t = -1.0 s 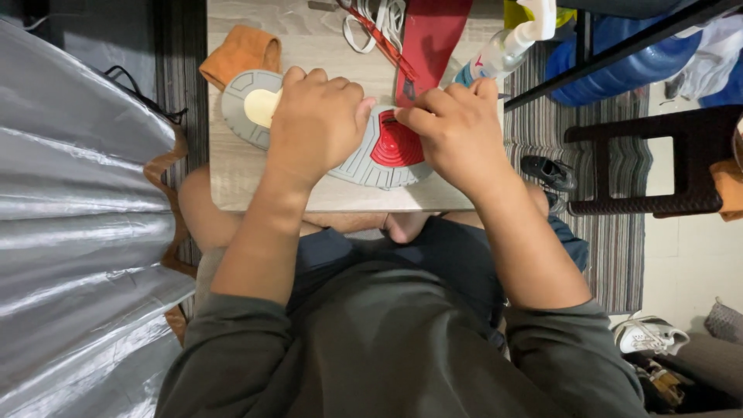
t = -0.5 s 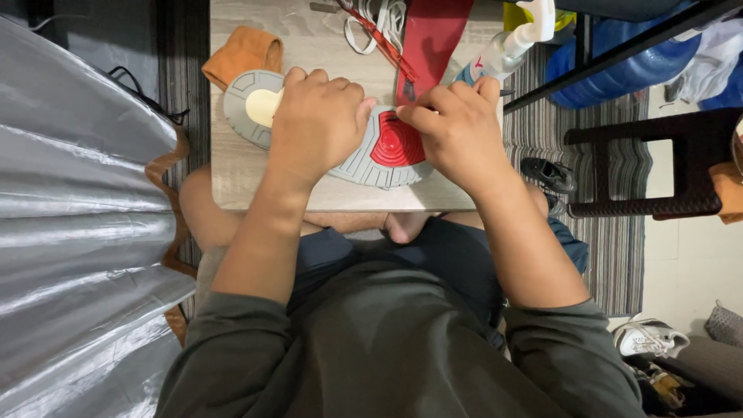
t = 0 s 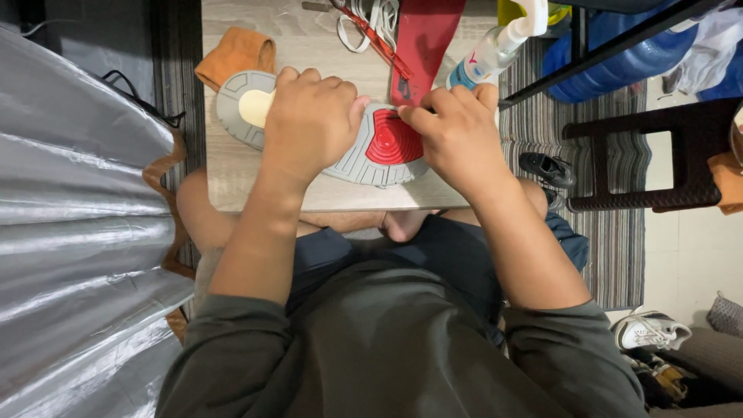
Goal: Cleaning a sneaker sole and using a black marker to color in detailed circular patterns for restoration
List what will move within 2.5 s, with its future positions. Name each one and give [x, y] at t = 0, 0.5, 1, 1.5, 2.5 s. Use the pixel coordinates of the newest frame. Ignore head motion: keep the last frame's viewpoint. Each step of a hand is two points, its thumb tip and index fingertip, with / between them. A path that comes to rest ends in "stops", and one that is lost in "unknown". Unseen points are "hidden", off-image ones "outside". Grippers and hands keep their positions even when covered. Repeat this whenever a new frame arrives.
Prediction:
black marker: [395, 114] [409, 126] [412, 136] [405, 138] [406, 150]
right hand: [420, 115]/[404, 114] [424, 147]/[414, 126] [423, 159]/[416, 135] [407, 157]/[405, 136] [405, 177]/[411, 155]

